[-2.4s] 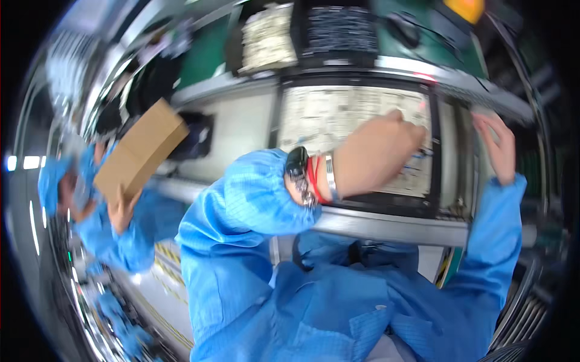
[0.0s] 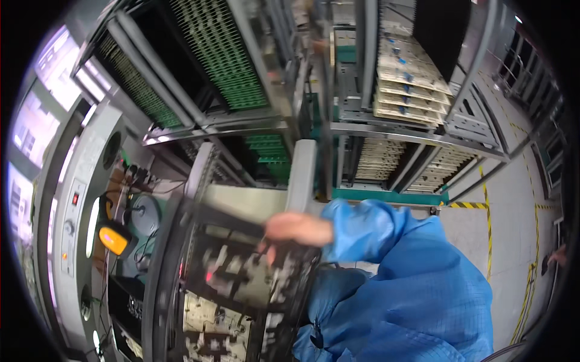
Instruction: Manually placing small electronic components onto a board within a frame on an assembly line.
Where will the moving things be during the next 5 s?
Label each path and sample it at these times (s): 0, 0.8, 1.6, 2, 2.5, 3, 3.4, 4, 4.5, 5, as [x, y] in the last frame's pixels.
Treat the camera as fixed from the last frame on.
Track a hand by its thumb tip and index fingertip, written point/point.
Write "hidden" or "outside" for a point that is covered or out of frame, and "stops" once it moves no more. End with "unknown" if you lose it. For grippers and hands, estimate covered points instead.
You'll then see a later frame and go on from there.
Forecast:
black board carrier frame: [240, 281] [255, 221] [236, 229] [239, 231] [235, 234] [235, 260] stops
cream circuit board: [410, 62] [410, 62] [410, 62] [414, 63] [417, 136] [218, 277] [200, 260] [202, 261] [216, 252] [216, 270]
left hand: [352, 133]/[235, 21] [236, 278]/[221, 266] [250, 301]/[227, 279] [264, 304]/[247, 284] [265, 304]/[251, 287] [192, 311]/[200, 295] [225, 318]/[209, 296] [210, 318]/[204, 300] [245, 321]/[244, 305] [230, 317]/[223, 305]
right hand: [265, 226]/[261, 242] [258, 145]/[267, 154] [310, 113]/[308, 92] [433, 82]/[425, 87] [446, 186]/[444, 172] [297, 189]/[275, 193] [268, 169]/[258, 172] [271, 167]/[261, 171] [265, 176]/[255, 166] [265, 176]/[255, 165]

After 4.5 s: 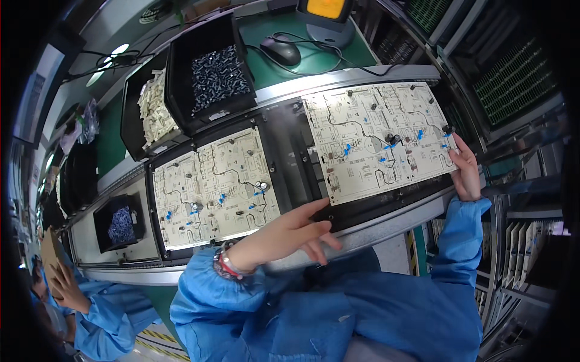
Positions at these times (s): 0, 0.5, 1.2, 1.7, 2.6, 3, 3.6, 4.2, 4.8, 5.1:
cream circuit board: [379, 140] [350, 150] stops
left hand: [324, 223]/[324, 201] [308, 198]/[313, 179] [334, 219]/[329, 202] [307, 230]/[311, 211] [305, 230]/[316, 210] [301, 232]/[317, 210] [298, 220]/[303, 212] [308, 219]/[314, 204] [278, 131]/[277, 127] [265, 130]/[268, 127]
right hand: [451, 151]/[448, 133] [442, 146]/[442, 130] [432, 148]/[433, 124] [420, 155]/[423, 130] [419, 171]/[415, 144] [386, 211]/[375, 194] [383, 194]/[380, 188] [437, 182]/[431, 167] [431, 168]/[429, 164] [424, 134]/[420, 130]

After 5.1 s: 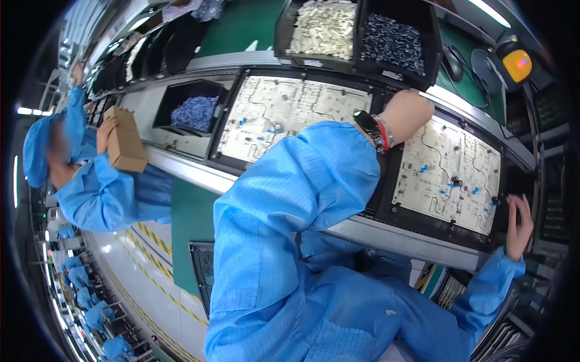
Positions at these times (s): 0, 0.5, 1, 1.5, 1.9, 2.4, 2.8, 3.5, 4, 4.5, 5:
small white connector: hidden hidden hidden hidden hidden hidden hidden hidden hidden [368, 66] [364, 120]
small black electronic component: hidden hidden hidden hidden hidden hidden hidden [446, 81] [471, 125] [443, 160] [434, 172]
left hand: [415, 116]/[419, 115] [408, 123]/[413, 120] [406, 123]/[411, 116] [402, 133]/[410, 113] [405, 134]/[413, 116] [339, 41]/[343, 38] [342, 52]/[341, 54] [360, 57]/[359, 56] [354, 53]/[353, 51] [358, 71]/[370, 56] [365, 129]/[365, 120]
right hand: [513, 204]/[512, 200] [464, 128]/[464, 118] [456, 127]/[457, 119] [502, 153]/[505, 153] [496, 148]/[499, 153] [402, 55]/[393, 46] [403, 59]/[401, 55] [451, 88]/[446, 80] [479, 121]/[473, 109] [453, 162]/[447, 158] [441, 176]/[437, 172]

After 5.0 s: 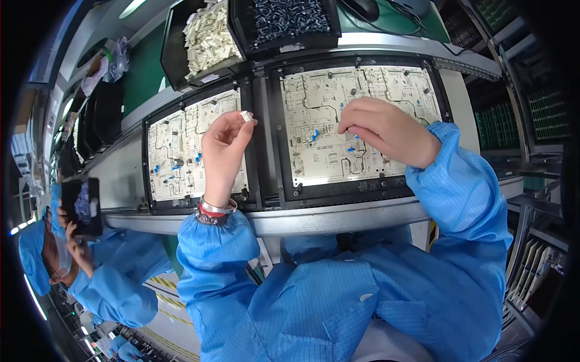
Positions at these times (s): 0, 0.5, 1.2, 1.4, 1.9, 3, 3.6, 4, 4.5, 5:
small white connector: [246, 116] [298, 111] [299, 107] [318, 105] [361, 87] hidden hidden hidden hidden hidden
small black electronic component: [341, 132] [344, 132] [326, 155] [321, 157] stops
left hand: [250, 124]/[248, 115] [295, 117]/[305, 101] [290, 116]/[298, 93] [314, 115]/[316, 91] [356, 117]/[366, 87] [351, 125]/[358, 103] [296, 143]/[257, 115] [303, 148]/[266, 118] [261, 139]/[255, 120] [216, 56]/[215, 54]
right hand: [352, 133]/[347, 129] [356, 136]/[348, 129] [336, 160]/[334, 154] [354, 145]/[349, 139] [410, 63]/[403, 55] [291, 65]/[279, 59] [316, 8]/[305, 2] [309, 29]/[299, 25] [286, 20]/[283, 18] [385, 99]/[391, 92]

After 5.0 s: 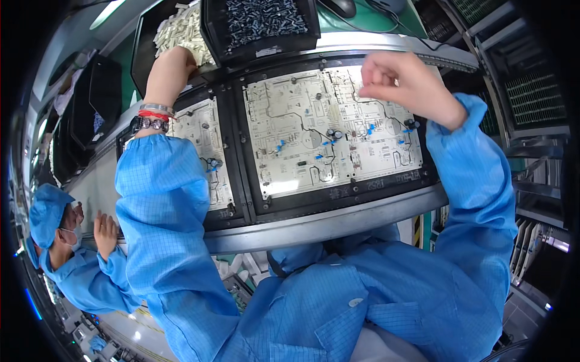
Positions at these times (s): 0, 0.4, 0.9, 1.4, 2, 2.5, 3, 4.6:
small white connector: hidden [185, 60] [241, 65] [376, 105] [395, 94] hidden hidden hidden
small black electronic component: [362, 91] [402, 105] [391, 142] [381, 144] [392, 143] [392, 143] [392, 143] hidden
left hand: [192, 66]/[191, 64] [188, 58]/[188, 58] [206, 109]/[239, 80] [361, 118]/[372, 96] [395, 111]/[397, 93] [387, 113]/[392, 96] [380, 113]/[386, 96] [198, 321]/[197, 320]
right hand: [365, 93]/[371, 86] [399, 110]/[398, 106] [387, 150]/[386, 143] [380, 152]/[380, 148] [441, 83]/[432, 74] [447, 92]/[438, 82] [444, 91]/[433, 83] [411, 71]/[403, 68]

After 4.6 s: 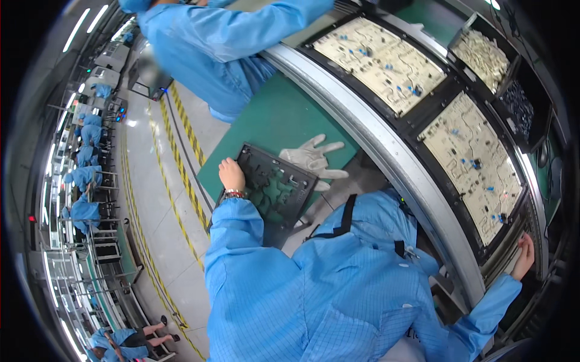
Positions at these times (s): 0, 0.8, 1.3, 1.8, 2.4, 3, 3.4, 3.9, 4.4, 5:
black board carrier frame: [270, 188] [376, 164] [490, 243] [528, 275] [530, 261] [536, 240] [530, 233] hidden hidden hidden
black board carrier frame: hidden hidden hidden hidden hidden [135, 142] [135, 142] [135, 142] [147, 228] [165, 263]
left hand: [232, 163]/[231, 162] [384, 178]/[412, 161] unknown
right hand: [526, 241]/[525, 235] [529, 278]/[534, 264] [506, 316]/[511, 297] [512, 332]/[508, 323] [515, 311]/[507, 311] [517, 297]/[512, 292] [519, 299]/[516, 296] [397, 154]/[376, 116] [385, 130]/[352, 99] [386, 132]/[354, 99]

